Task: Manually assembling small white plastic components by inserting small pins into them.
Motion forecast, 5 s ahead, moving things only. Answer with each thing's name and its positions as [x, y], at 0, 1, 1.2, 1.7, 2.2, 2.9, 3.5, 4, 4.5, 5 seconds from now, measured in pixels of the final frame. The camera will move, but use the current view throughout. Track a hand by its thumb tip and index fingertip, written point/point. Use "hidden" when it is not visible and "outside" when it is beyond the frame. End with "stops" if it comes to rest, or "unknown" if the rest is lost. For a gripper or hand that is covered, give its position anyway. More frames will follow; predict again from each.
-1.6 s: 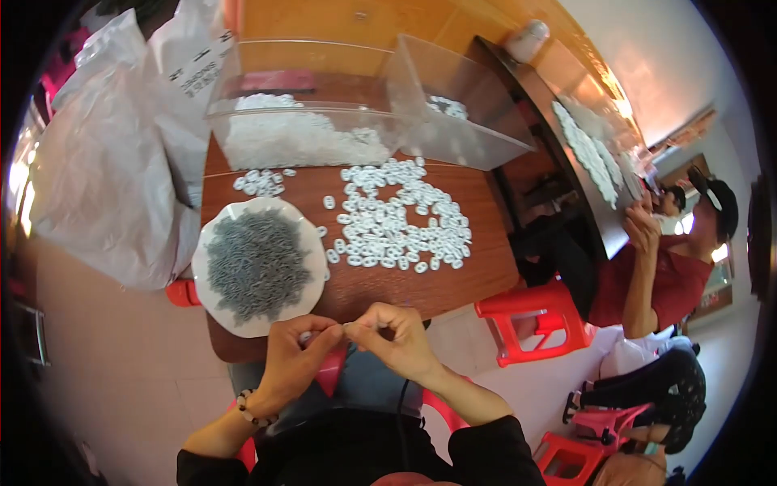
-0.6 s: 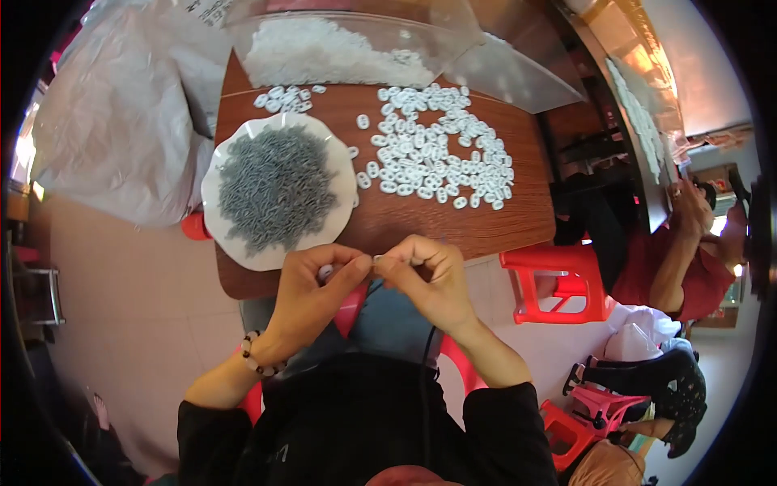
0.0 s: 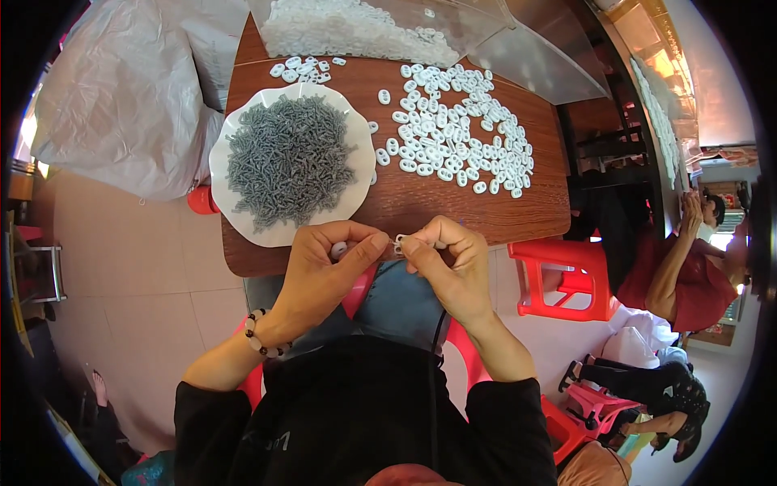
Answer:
left hand: [381, 243]/[385, 245] [383, 244]/[385, 248] [383, 242]/[385, 248] [384, 239]/[386, 245] [386, 246]/[387, 251] [385, 247]/[387, 251] [383, 237]/[387, 246] [380, 236]/[385, 245] [382, 238]/[386, 249] [381, 240]/[376, 263]

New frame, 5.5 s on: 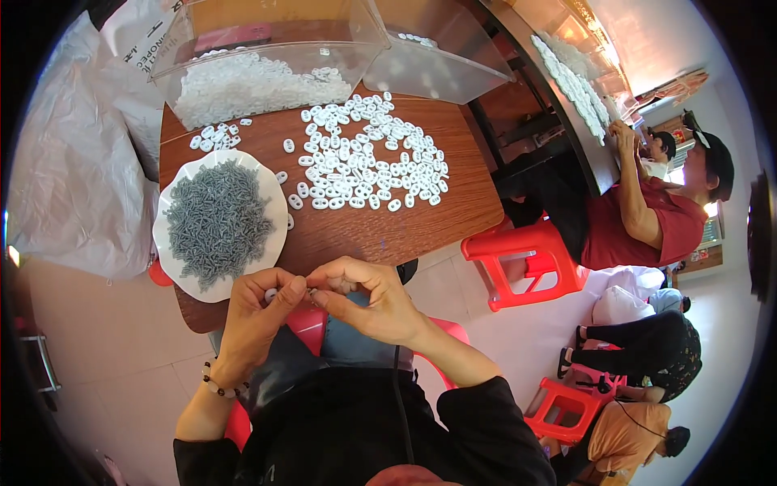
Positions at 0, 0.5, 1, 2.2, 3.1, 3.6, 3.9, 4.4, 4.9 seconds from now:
small white plastic buckle shell: [313, 293] [315, 292] hidden hidden [320, 273] [320, 275] [317, 276] [319, 270] [320, 265]
right hand: [322, 299]/[313, 283] [317, 302]/[306, 287] [324, 299]/[322, 288] [336, 288]/[326, 271] [327, 269]/[332, 276] [325, 272]/[329, 277] [323, 275]/[326, 277] [325, 266]/[325, 272] [327, 263]/[327, 270]

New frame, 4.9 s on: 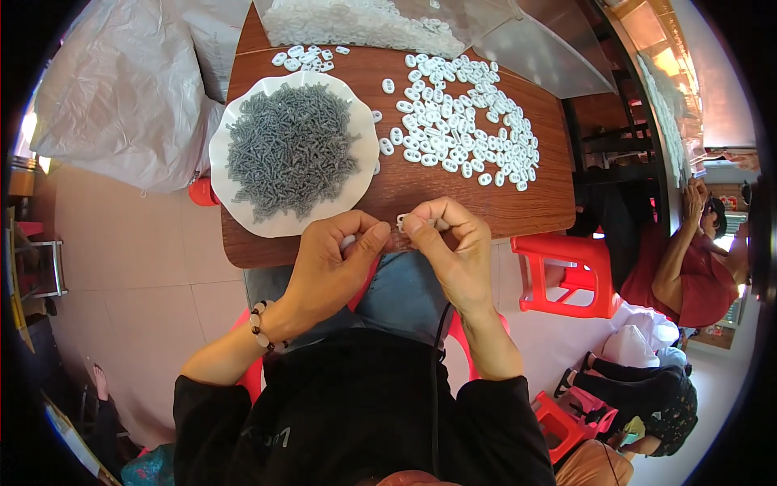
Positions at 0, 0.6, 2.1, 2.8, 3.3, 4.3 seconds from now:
small white plastic buckle shell: [402, 222] [455, 184] hidden hidden hidden hidden
white oval plastic piece: [347, 242] [274, 185] [272, 164] [265, 184] [275, 188] hidden
left hand: [387, 229]/[386, 246] [319, 171]/[310, 174] [333, 157]/[331, 156] [321, 167]/[328, 158] [318, 163]/[320, 168] [305, 162]/[304, 180]
right hand: [411, 222]/[408, 230] [463, 184]/[457, 174] [352, 180]/[342, 182] [343, 166]/[333, 172] [336, 170]/[336, 178] [326, 178]/[326, 173]

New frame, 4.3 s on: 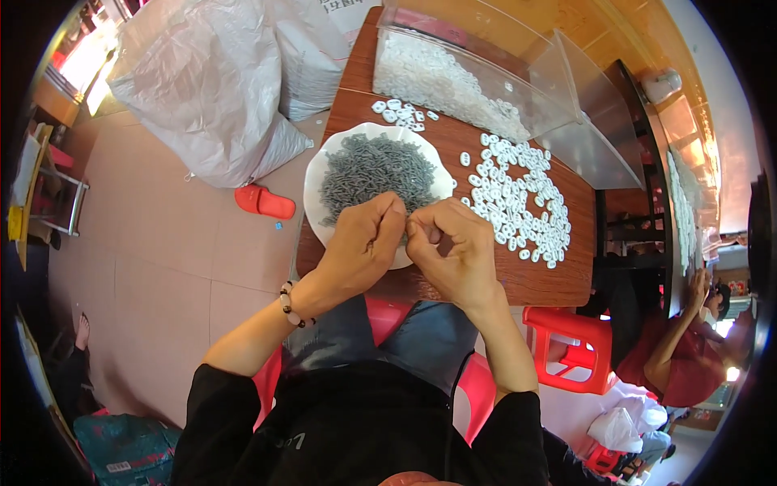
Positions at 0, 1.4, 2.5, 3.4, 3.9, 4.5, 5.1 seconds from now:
white oval plastic piece: hidden [352, 211] [352, 217] [375, 225] [385, 286] [402, 293] [398, 295]
left hand: [400, 209]/[393, 223] [384, 193]/[384, 213] [385, 199]/[385, 212] [410, 215]/[406, 228] [428, 286]/[425, 293] [440, 289]/[440, 293] [434, 292]/[436, 296]
right hand: [414, 227]/[416, 223] [417, 215]/[418, 208] [411, 212]/[411, 206] [419, 230]/[421, 222] [441, 300]/[441, 292] [451, 300]/[449, 288] [449, 302]/[450, 305]

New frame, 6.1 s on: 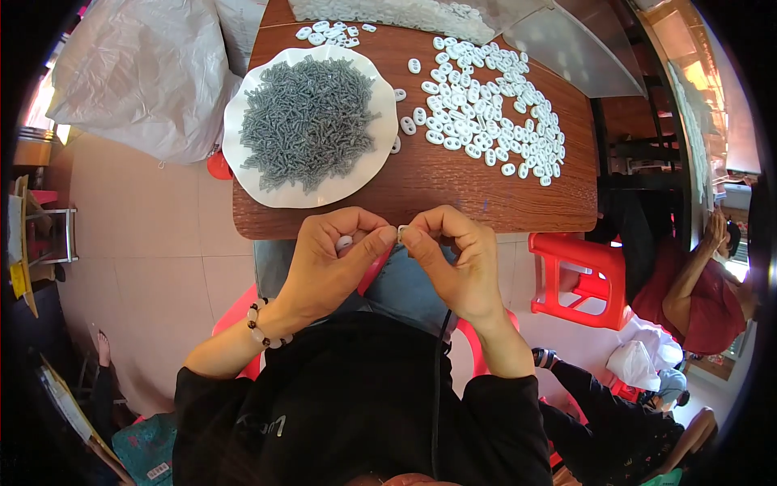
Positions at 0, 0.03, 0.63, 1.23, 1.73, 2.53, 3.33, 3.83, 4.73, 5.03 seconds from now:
left hand: [391, 234]/[389, 239] [391, 234]/[389, 240] [389, 229]/[391, 239] [389, 232]/[390, 239] [389, 235]/[387, 242] [384, 236]/[384, 246] [359, 227]/[361, 234] [381, 230]/[387, 236] [380, 233]/[384, 248] [381, 232]/[383, 246]
right hand: [407, 234]/[411, 239] [407, 234]/[411, 239] [412, 234]/[414, 238] [408, 234]/[413, 237] [404, 236]/[411, 239] [398, 241]/[405, 244] [386, 234]/[393, 233] [405, 231]/[401, 234] [402, 238]/[403, 244] [399, 237]/[399, 242]

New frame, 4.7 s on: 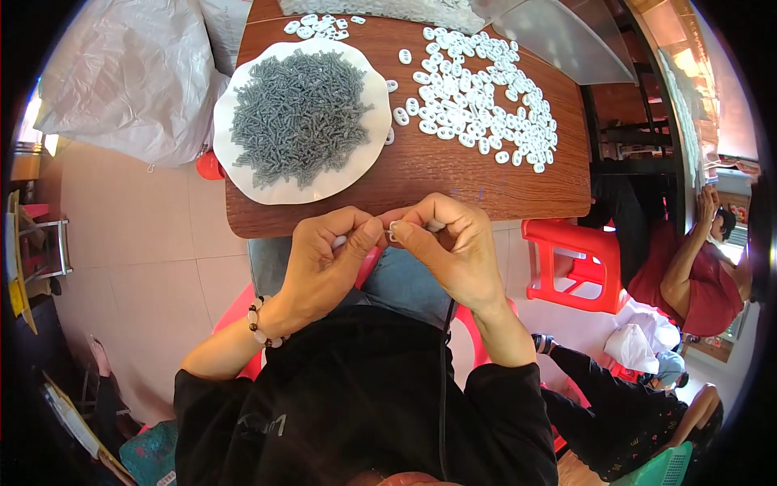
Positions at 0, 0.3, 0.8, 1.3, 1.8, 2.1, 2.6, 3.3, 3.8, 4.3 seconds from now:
small white plastic buckle shell: [393, 231] [390, 229] [389, 226] [390, 209] [413, 183] [406, 165] [388, 140] [372, 134] hidden hidden
white oval plastic piece: [339, 242] [339, 242] [339, 239] [333, 229] hidden hidden hidden hidden [268, 123] [265, 126]
small gray spring pin: [386, 231] [385, 228] [383, 225] [381, 210] hidden hidden hidden hidden hidden hidden
left hand: [378, 226]/[382, 240] [379, 225]/[381, 238] [375, 220]/[380, 235] [367, 204]/[381, 220] [309, 136]/[307, 121] [315, 128]/[310, 124] [320, 132]/[314, 132] [330, 127]/[323, 125] [314, 94]/[317, 109] [310, 97]/[308, 111]
right hand: [401, 229]/[402, 236] [397, 228]/[398, 234] [396, 226]/[393, 227] [400, 208]/[393, 212] [423, 178]/[415, 185] [419, 161]/[411, 166] [391, 141]/[392, 143] [377, 131]/[370, 125] [330, 125]/[331, 124] [345, 113]/[344, 117]

